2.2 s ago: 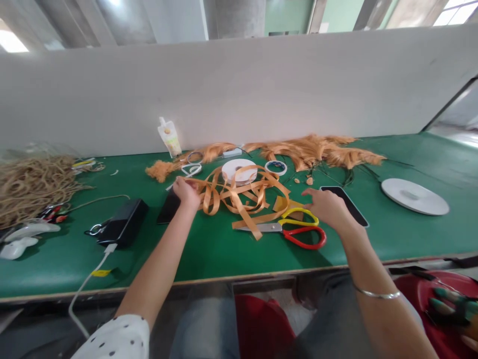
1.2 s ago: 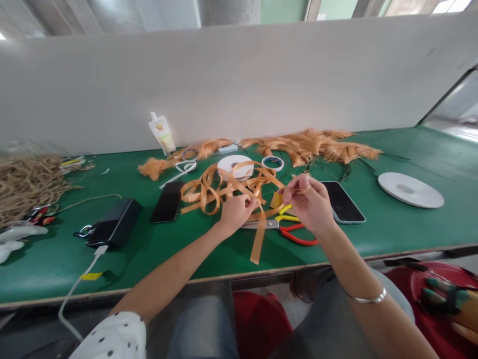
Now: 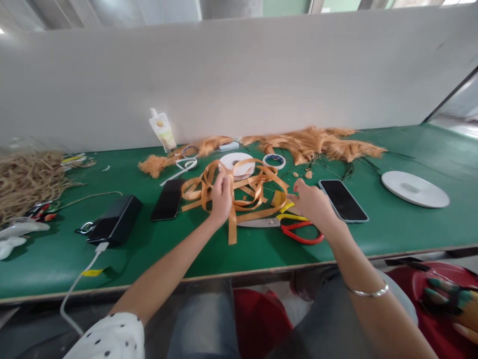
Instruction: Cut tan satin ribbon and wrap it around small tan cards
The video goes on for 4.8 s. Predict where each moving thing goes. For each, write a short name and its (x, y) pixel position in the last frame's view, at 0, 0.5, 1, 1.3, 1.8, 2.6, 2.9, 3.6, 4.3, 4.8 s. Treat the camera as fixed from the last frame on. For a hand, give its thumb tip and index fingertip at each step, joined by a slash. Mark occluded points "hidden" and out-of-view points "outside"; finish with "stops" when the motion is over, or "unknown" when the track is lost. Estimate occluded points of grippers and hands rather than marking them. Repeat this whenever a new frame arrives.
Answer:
right hand: (290, 195)/(294, 192) (306, 165)/(308, 174) (300, 169)/(298, 173) (290, 175)/(286, 180) (315, 162)/(303, 167) (279, 182)/(272, 187) (296, 172)/(285, 177) (318, 158)/(309, 163) (318, 158)/(307, 162) (291, 171)/(290, 180)

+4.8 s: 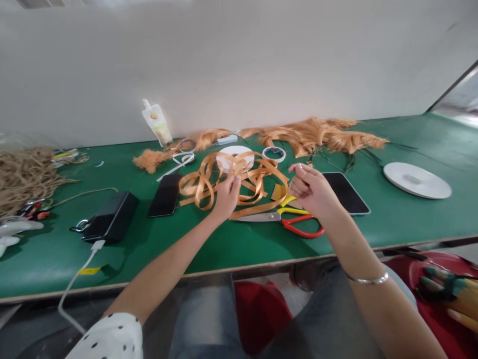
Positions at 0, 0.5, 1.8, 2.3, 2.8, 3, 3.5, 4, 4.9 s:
small tan ribbon bud: hidden hidden hidden hidden hidden hidden (309, 173) (307, 167) (321, 175)
right hand: (294, 163)/(292, 173) (273, 193)/(276, 192) (313, 160)/(315, 158) (310, 177)/(301, 174) (307, 181)/(307, 175) (312, 173)/(307, 169) (305, 164)/(308, 163) (301, 166)/(311, 147) (303, 166)/(311, 148)

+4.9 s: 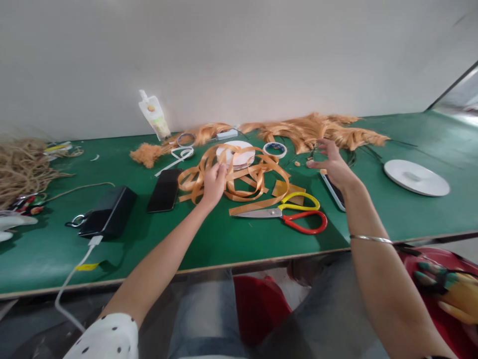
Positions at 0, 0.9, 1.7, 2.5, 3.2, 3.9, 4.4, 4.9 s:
small tan card: (281, 188) (281, 188) (281, 188) (281, 188) (295, 165) (259, 195) (275, 188) (269, 194)
left hand: (226, 161)/(223, 177) (231, 163)/(232, 174) (232, 165)/(233, 176) (235, 167)/(234, 178) (244, 169)/(241, 172) (248, 177)/(243, 177) (258, 189)/(255, 194) (260, 187)/(255, 178)
right hand: (305, 161)/(313, 144) (297, 186)/(295, 177) (313, 169)/(312, 166) (274, 198)/(278, 180) (299, 164)/(302, 154) (262, 177)/(261, 179) (277, 173)/(275, 177) (267, 182)/(263, 188)

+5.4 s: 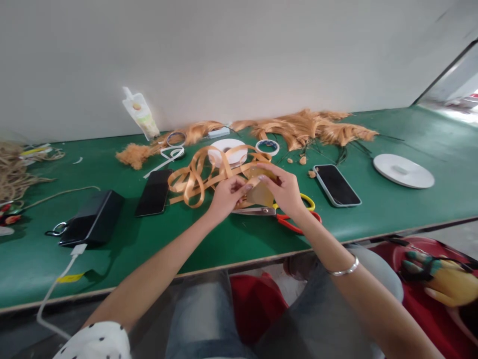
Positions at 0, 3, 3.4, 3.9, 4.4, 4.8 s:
small tan card: (261, 189) (272, 186) (269, 186) (265, 191) (260, 184) (249, 195)
left hand: (256, 185)/(244, 192) (265, 191)/(260, 174) (264, 192)/(260, 192) (272, 209)/(264, 205) (267, 201)/(257, 193) (251, 183)/(248, 185)
right hand: (260, 176)/(254, 168) (269, 170)/(263, 164) (274, 167)/(272, 169) (269, 168)/(270, 173) (259, 173)/(258, 174) (248, 188)/(249, 188)

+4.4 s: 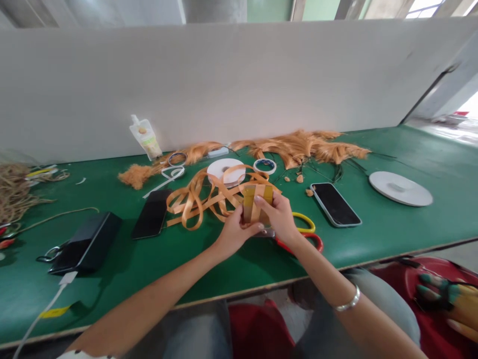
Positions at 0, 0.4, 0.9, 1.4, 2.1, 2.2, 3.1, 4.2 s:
small tan card: (257, 204) (246, 216) (238, 207) (237, 206) (245, 224) (246, 226) (251, 232) (258, 219)
left hand: (264, 222)/(254, 213) (247, 205)/(245, 206) (228, 191)/(225, 201) (225, 189)/(220, 202) (247, 206)/(238, 217) (248, 207)/(239, 218) (245, 219)/(253, 213) (250, 222)/(252, 224)
right hand: (255, 195)/(254, 195) (245, 209)/(246, 209) (236, 231)/(235, 222) (246, 225)/(241, 223) (246, 209)/(245, 205) (247, 209)/(246, 205) (252, 208)/(253, 205) (258, 200)/(255, 200)

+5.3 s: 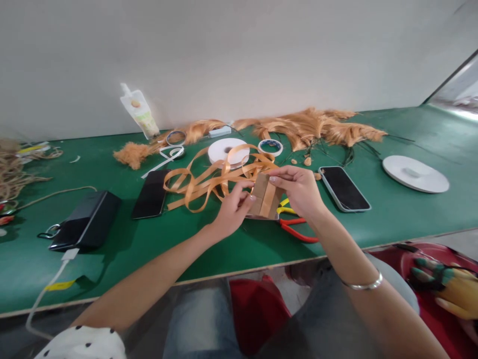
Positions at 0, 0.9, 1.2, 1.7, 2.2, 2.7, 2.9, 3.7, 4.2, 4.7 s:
left hand: (255, 195)/(255, 188) (250, 198)/(253, 203) (251, 203)/(248, 210) (249, 196)/(261, 190) (254, 199)/(253, 206) (255, 196)/(252, 200) (250, 196)/(259, 189) (258, 204)/(246, 213) (246, 193)/(256, 180) (253, 198)/(254, 203)
right hand: (268, 179)/(269, 176) (274, 170)/(265, 180) (266, 184)/(263, 179) (267, 181)/(267, 177) (272, 172)/(262, 182) (268, 181)/(265, 175) (269, 180)/(267, 175) (264, 187)/(260, 179) (265, 182)/(264, 175) (266, 177)/(262, 180)

